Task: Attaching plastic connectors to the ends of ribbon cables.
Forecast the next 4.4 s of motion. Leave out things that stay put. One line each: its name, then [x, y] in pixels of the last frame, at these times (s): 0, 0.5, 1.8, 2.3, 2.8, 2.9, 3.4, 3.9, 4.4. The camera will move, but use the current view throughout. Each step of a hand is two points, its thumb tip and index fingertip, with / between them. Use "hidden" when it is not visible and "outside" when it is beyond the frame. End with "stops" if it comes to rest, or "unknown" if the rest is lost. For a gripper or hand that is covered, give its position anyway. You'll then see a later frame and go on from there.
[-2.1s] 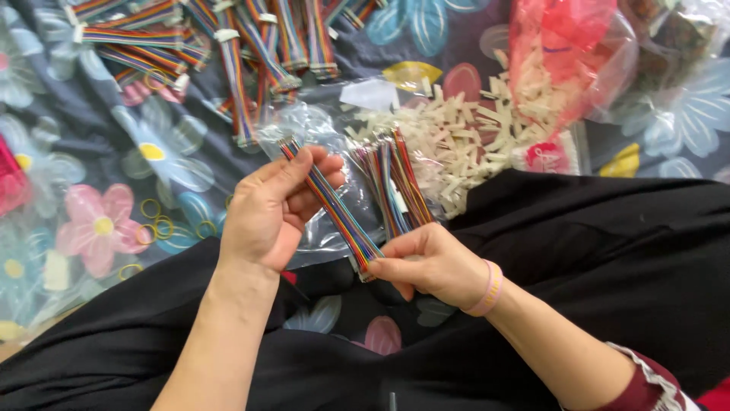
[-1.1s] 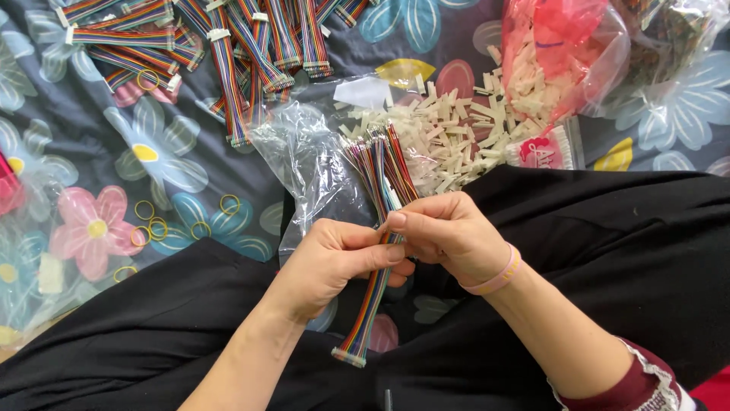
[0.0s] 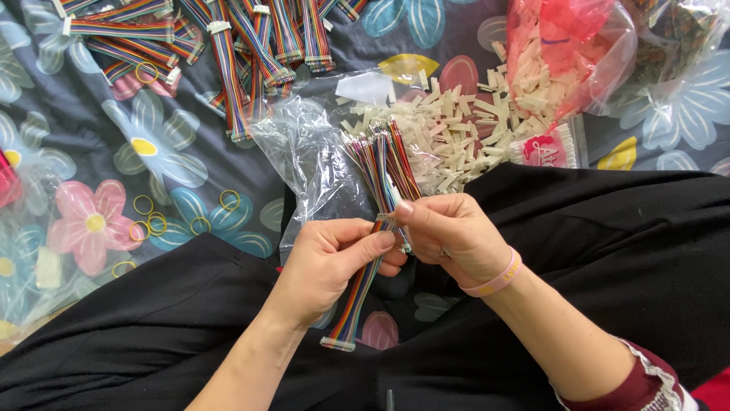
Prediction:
rainbow ribbon cable: [360, 285] [361, 291] [372, 226] [369, 236] [377, 241] [377, 242] [318, 284] [315, 282] [308, 279]
white plastic connector: hidden hidden hidden [388, 215] [379, 232] [379, 232] [389, 241] stops
handful of white plastic connectors: hidden hidden [427, 237] [419, 246] [422, 255] [423, 257] [434, 256] stops
left hand: [397, 236]/[401, 244] [405, 239]/[409, 248] [383, 224]/[392, 228] [382, 239]/[393, 241] [385, 250]/[395, 249] [386, 248]/[396, 247] [373, 263]/[379, 270] stops
right hand: [402, 205]/[402, 233] [395, 206]/[389, 232] [410, 182]/[382, 191] [390, 223]/[372, 202] [386, 237]/[373, 227] [386, 240]/[376, 228] [396, 243]/[387, 239] stops

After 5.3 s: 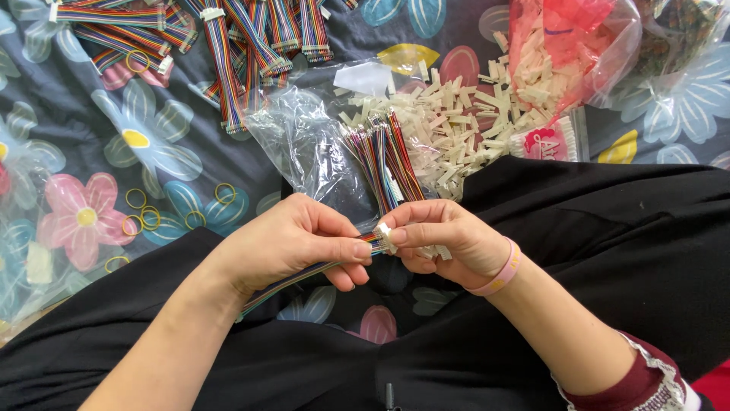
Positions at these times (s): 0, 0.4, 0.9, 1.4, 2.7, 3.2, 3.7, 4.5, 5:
rainbow ribbon cable: [307, 274] [305, 274] [314, 270] [382, 220] [374, 235] [319, 274] [311, 271] [306, 269] [305, 271]
left hand: [369, 255]/[373, 262] [369, 258]/[372, 264] [371, 242]/[376, 247] [388, 227]/[401, 231] [383, 245]/[393, 247] [378, 249]/[385, 259] [375, 248]/[379, 257] [371, 256]/[374, 267] [373, 252]/[376, 263]
right hand: [392, 237]/[383, 233] [392, 236]/[383, 232] [391, 226]/[375, 222] [395, 207]/[387, 211] [384, 241]/[371, 225] [402, 229]/[387, 222] stops

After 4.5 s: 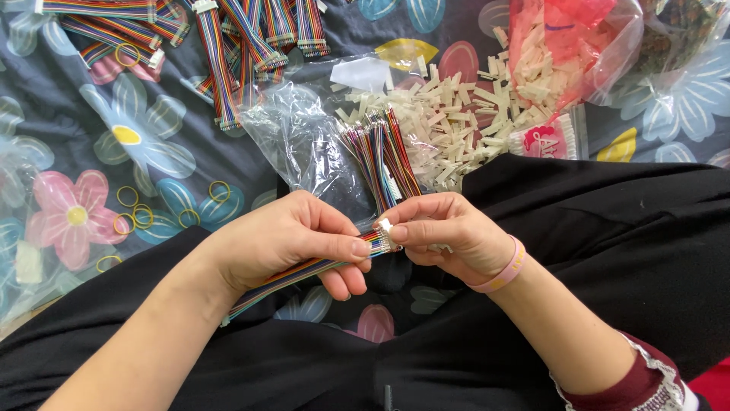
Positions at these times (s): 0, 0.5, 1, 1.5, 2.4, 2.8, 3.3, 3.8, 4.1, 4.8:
rainbow ribbon cable: [302, 271] [301, 273] [302, 274] [305, 276] [306, 277] [310, 267] [315, 256] [321, 240] [316, 238] [327, 253]
white plastic connector: [387, 229] [387, 230] [383, 230] [381, 230] [379, 230] [381, 230] [381, 225] [384, 214] stops
handful of white plastic connectors: [439, 248] [439, 247] [425, 223] [423, 225] [423, 224] [421, 225] [423, 226] [426, 218] stops
left hand: [369, 257]/[371, 268] [371, 254]/[373, 264] [365, 254]/[370, 264] [366, 252]/[371, 262] [368, 249]/[374, 257] [368, 247]/[377, 256] [362, 243]/[369, 267] [368, 240]/[373, 250] [370, 227]/[366, 243] [361, 215]/[360, 224]
right hand: [394, 236]/[384, 227] [396, 234]/[384, 226] [390, 239]/[382, 228] [382, 236]/[379, 227] [381, 232]/[379, 225] [379, 233]/[380, 227] [377, 228]/[377, 221] [384, 220]/[384, 215] [383, 215]/[383, 210] [388, 219]/[385, 213]

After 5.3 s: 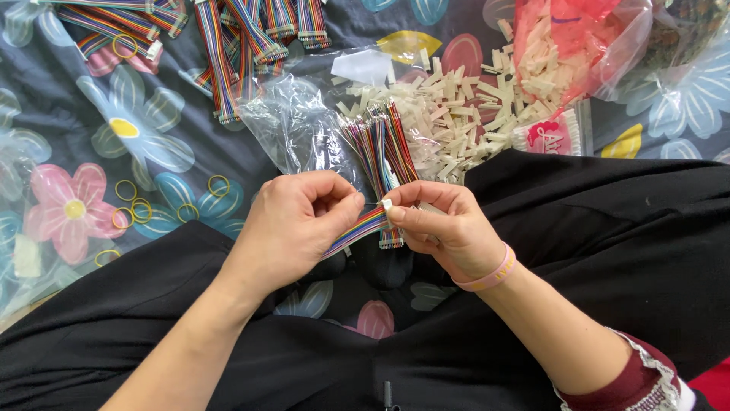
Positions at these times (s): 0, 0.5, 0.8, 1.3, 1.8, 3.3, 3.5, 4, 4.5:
rainbow ribbon cable: [328, 247] [314, 242] [279, 184] [214, 77] stops
rainbow ribbon cable: hidden hidden hidden [381, 189] [365, 161] [334, 199] [325, 205] [374, 280] [368, 270]
white plastic connector: [387, 205] [382, 207] [326, 146] [206, 14] stops
handful of white plastic connectors: [429, 210] [427, 211] [448, 203] hidden hidden hidden hidden [447, 230] hidden
left hand: [361, 204]/[360, 215] [367, 203]/[365, 215] [306, 128]/[279, 87] [375, 233]/[384, 219] [372, 215]/[376, 212] [348, 192]/[362, 192] [290, 139]/[310, 137] [403, 240]/[416, 239] [406, 223]/[404, 235]
right hand: [388, 213]/[386, 204] [383, 214]/[382, 210] [426, 159]/[410, 171] [407, 174]/[401, 191] [392, 198]/[389, 230] [368, 263]/[377, 279] [369, 273]/[364, 284] [411, 198]/[381, 212] [380, 195]/[376, 196]

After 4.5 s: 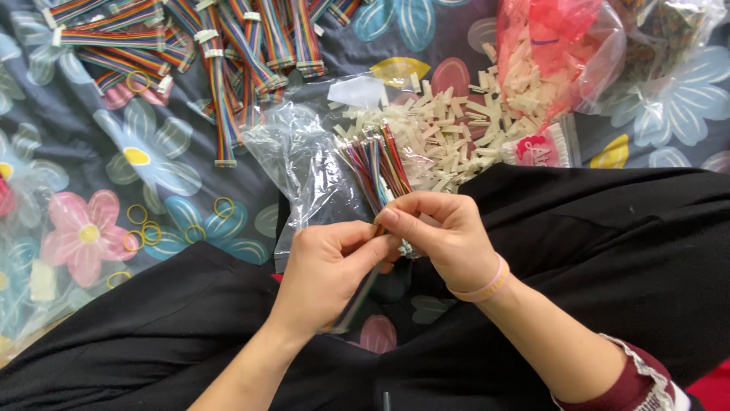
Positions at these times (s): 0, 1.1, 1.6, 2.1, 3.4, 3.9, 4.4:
rainbow ribbon cable: [364, 285] [376, 228] [371, 234] [365, 242] [313, 285] [310, 283] [306, 281]
handful of white plastic connectors: hidden hidden [414, 234] [417, 245] [426, 251] stops
left hand: [399, 239]/[397, 252] [385, 233]/[392, 247] [378, 242]/[387, 248] [372, 252]/[380, 258] [369, 260]/[374, 266] stops
right hand: [373, 214]/[370, 215] [391, 210]/[378, 219] [392, 216]/[374, 198] [384, 228]/[366, 207] [387, 239]/[376, 232] stops

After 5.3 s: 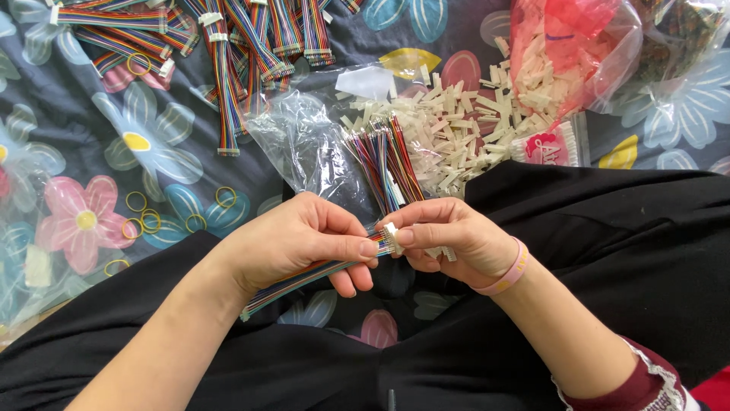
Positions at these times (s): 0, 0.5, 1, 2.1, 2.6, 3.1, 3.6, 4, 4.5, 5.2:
rainbow ribbon cable: [311, 274] [310, 274] [311, 274] [323, 271] [309, 238] [318, 242] [314, 215] [244, 120] stops
rainbow ribbon cable: hidden hidden hidden hidden hidden hidden hidden hidden [382, 184] [364, 166]
white plastic connector: [390, 232] [387, 232] [383, 233] [391, 220] [390, 224] [390, 217] [381, 204] [279, 74] stops
handful of white plastic connectors: [440, 252] [435, 241] [425, 229] [433, 220] [429, 226] [429, 221] [436, 210] hidden hidden hidden
left hand: [376, 255]/[377, 264] [374, 255]/[378, 259] [374, 253]/[380, 258] [360, 241]/[371, 253] [374, 226]/[373, 251] [382, 227]/[372, 243] [355, 191]/[359, 202] [409, 210]/[371, 226] [393, 206]/[383, 227] [391, 226]/[401, 213]
right hand: [401, 238]/[384, 226] [395, 239]/[384, 227] [382, 239]/[382, 228] [392, 226]/[389, 218] [384, 231]/[386, 225] [387, 220]/[387, 216] [399, 209]/[394, 205] [434, 163]/[430, 167] [378, 253]/[378, 262] [384, 248]/[399, 266]

